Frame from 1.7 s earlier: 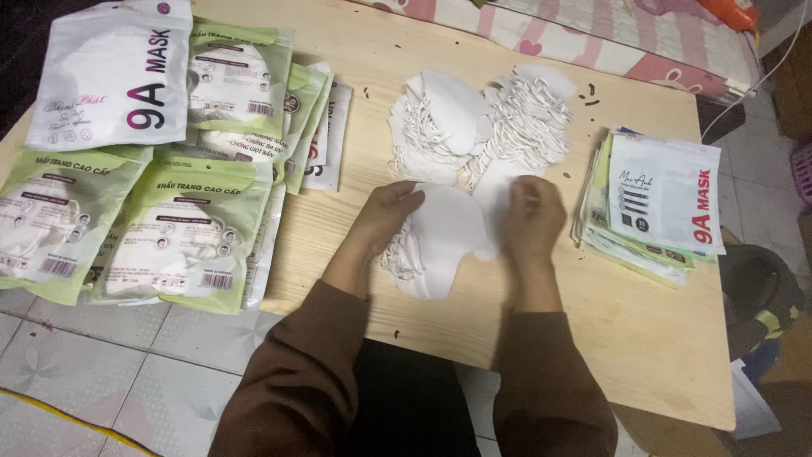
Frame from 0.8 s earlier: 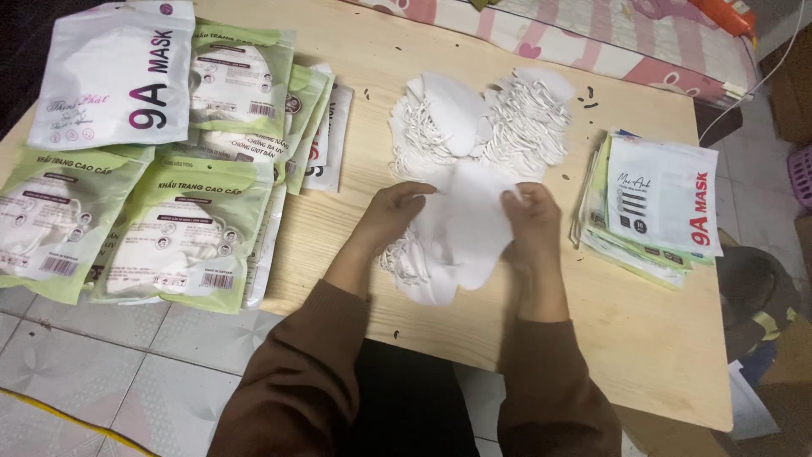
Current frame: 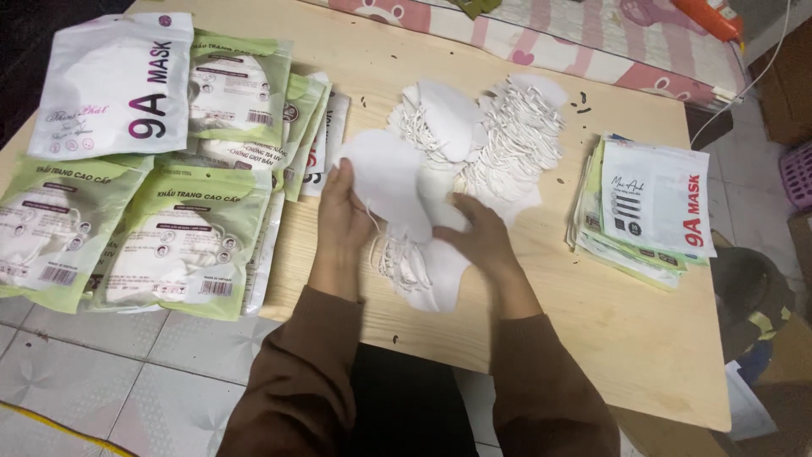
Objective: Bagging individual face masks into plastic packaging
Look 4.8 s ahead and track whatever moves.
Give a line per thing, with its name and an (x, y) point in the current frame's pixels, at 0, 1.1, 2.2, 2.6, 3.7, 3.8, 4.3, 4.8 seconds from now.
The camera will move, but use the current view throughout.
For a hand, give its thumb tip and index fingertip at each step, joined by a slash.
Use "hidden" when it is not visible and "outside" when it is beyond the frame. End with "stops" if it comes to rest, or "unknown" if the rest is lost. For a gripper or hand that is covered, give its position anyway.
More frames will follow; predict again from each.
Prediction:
stack of white face masks: (429, 260) (486, 169) stops
bunch of folded white face masks: (387, 180) (430, 236) (417, 247) (434, 248) (433, 248) (433, 247) (419, 251) (438, 252)
white face mask: hidden (495, 195) (466, 247) (439, 247) hidden hidden hidden hidden
white face mask: hidden hidden hidden hidden (493, 196) (493, 196) (482, 236) (443, 249)
left hand: (346, 158)/(358, 150) (419, 200)/(426, 199) (424, 200)/(436, 203) stops
right hand: (425, 231)/(452, 199) (495, 201)/(521, 182) (478, 212)/(482, 203) (452, 214)/(454, 211) (499, 207)/(515, 196) (502, 204)/(513, 198) (515, 197)/(518, 195) (457, 215)/(460, 209)

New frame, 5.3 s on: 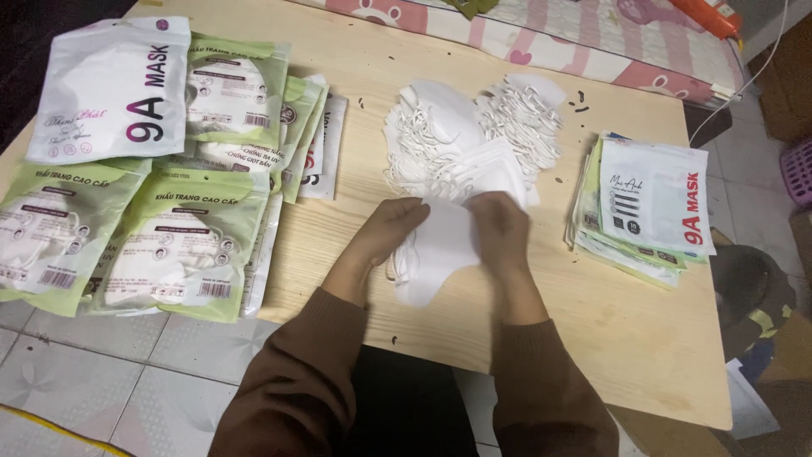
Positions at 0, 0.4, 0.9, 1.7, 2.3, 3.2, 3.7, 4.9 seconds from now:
white face mask: hidden (490, 192) (506, 196) (444, 259) hidden hidden hidden hidden
white face mask: hidden hidden hidden hidden hidden (489, 192) (488, 196) (472, 233)
right hand: (468, 199)/(469, 201) (493, 209)/(519, 191) (551, 195)/(553, 192) (455, 222)/(457, 217) (499, 199)/(512, 190) (503, 203)/(515, 197) (516, 193)/(518, 195) (503, 205)/(503, 201)

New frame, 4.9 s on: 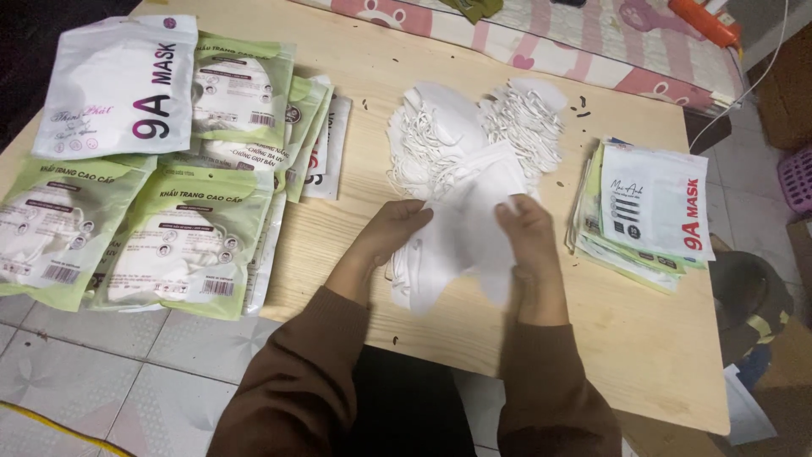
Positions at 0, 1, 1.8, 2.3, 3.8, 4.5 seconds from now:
white face mask: hidden (489, 191) (498, 199) (519, 218) (465, 254) hidden
right hand: (505, 207)/(506, 203) (496, 210)/(521, 196) (540, 192)/(545, 193) (588, 196)/(577, 188) (483, 213)/(493, 202) (497, 213)/(523, 199)

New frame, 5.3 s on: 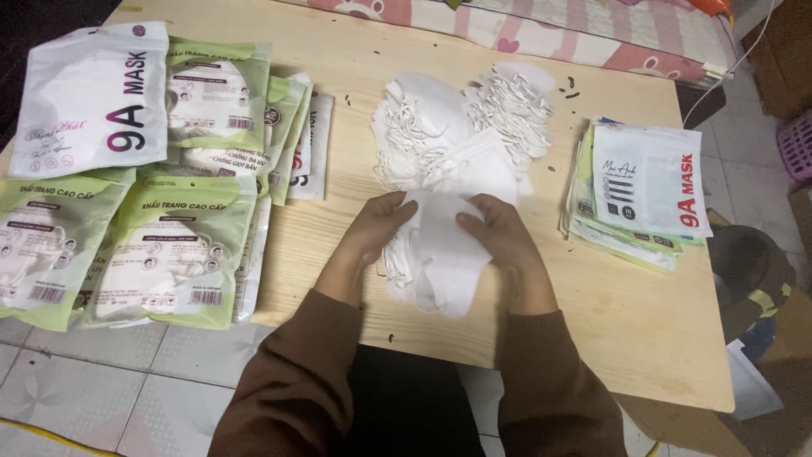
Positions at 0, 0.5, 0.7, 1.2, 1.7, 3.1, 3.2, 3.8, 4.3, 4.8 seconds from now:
white face mask: hidden hidden (483, 183) (480, 183) (500, 183) hidden hidden hidden hidden hidden
white face mask: hidden hidden hidden hidden hidden (482, 179) (481, 179) (502, 184) (443, 250) hidden
left hand: (419, 204)/(424, 197) (424, 210)/(428, 200) (424, 211)/(428, 200) (423, 213)/(427, 203) (420, 210)/(425, 199) (424, 207)/(427, 194) (423, 211)/(425, 192) (421, 222)/(432, 208) (423, 202)/(429, 202) (421, 209)/(426, 208)
right hand: (456, 217)/(457, 210) (472, 200)/(467, 201) (501, 198)/(523, 186) (495, 204)/(514, 187) (534, 185)/(543, 184) (491, 202)/(517, 184) (490, 203)/(514, 183) (547, 183)/(551, 177) (460, 218)/(460, 205) (493, 199)/(517, 185)

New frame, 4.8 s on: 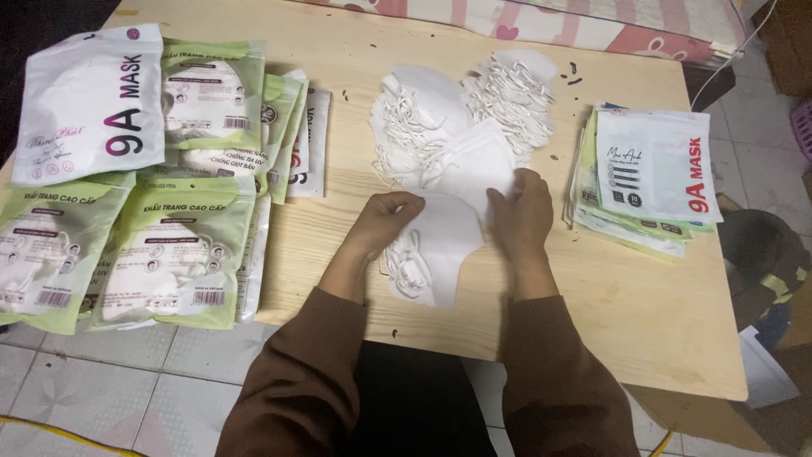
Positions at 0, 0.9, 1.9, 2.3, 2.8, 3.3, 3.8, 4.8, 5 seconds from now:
white face mask: (480, 169) (470, 227) hidden hidden hidden hidden hidden hidden hidden
white face mask: hidden hidden (481, 161) (476, 166) (473, 210) (441, 239) hidden hidden hidden
white face mask: hidden hidden hidden hidden hidden hidden (476, 165) (496, 165) (462, 215)
left hand: (420, 203)/(426, 202) (408, 187)/(418, 187) (408, 193)/(415, 190) (415, 198)/(423, 197) (417, 198)/(425, 196) (411, 194)/(423, 193) stops
right hand: (494, 191)/(517, 176) (497, 184)/(508, 182) (488, 190)/(519, 167) (497, 177)/(518, 164) (505, 176)/(506, 174) (464, 202)/(465, 195) (496, 185)/(516, 172) (529, 170)/(543, 166) (488, 202)/(492, 173)

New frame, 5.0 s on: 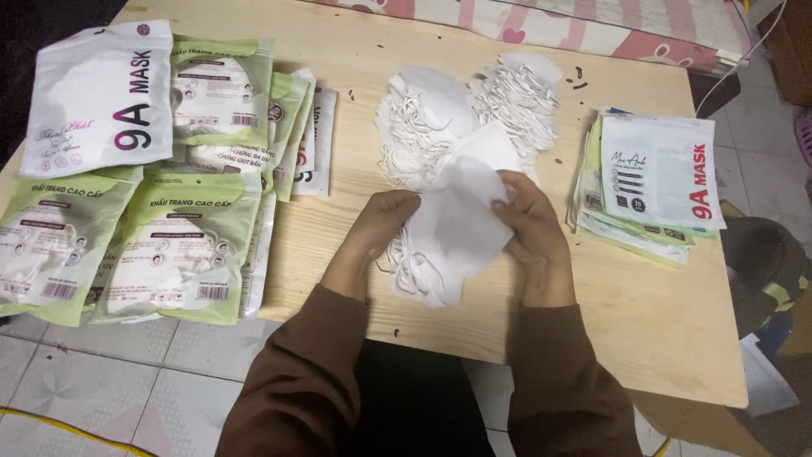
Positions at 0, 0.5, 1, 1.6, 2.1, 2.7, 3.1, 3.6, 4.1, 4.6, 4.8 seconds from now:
white face mask: (467, 218) (445, 244) hidden hidden hidden hidden hidden hidden hidden hidden hidden
white face mask: hidden hidden (483, 166) (489, 164) (461, 242) (450, 242) (475, 230) (446, 245) hidden hidden hidden
white face mask: hidden hidden hidden hidden hidden hidden hidden hidden (478, 166) (499, 202) (459, 245)
left hand: (416, 202)/(425, 200) (416, 192)/(430, 195) (424, 202)/(430, 198) (424, 203)/(430, 199) (418, 203)/(424, 201) (419, 203)/(428, 202) (421, 200)/(430, 199) (428, 207)/(432, 200) stops
right hand: (494, 206)/(498, 177) (470, 224)/(468, 198) (498, 191)/(530, 172) (533, 173)/(535, 173) (491, 207)/(495, 193) (476, 210)/(477, 203) (488, 204)/(488, 195) (467, 204)/(470, 199) (505, 186)/(523, 169) (529, 181)/(535, 180) (483, 208)/(486, 203)

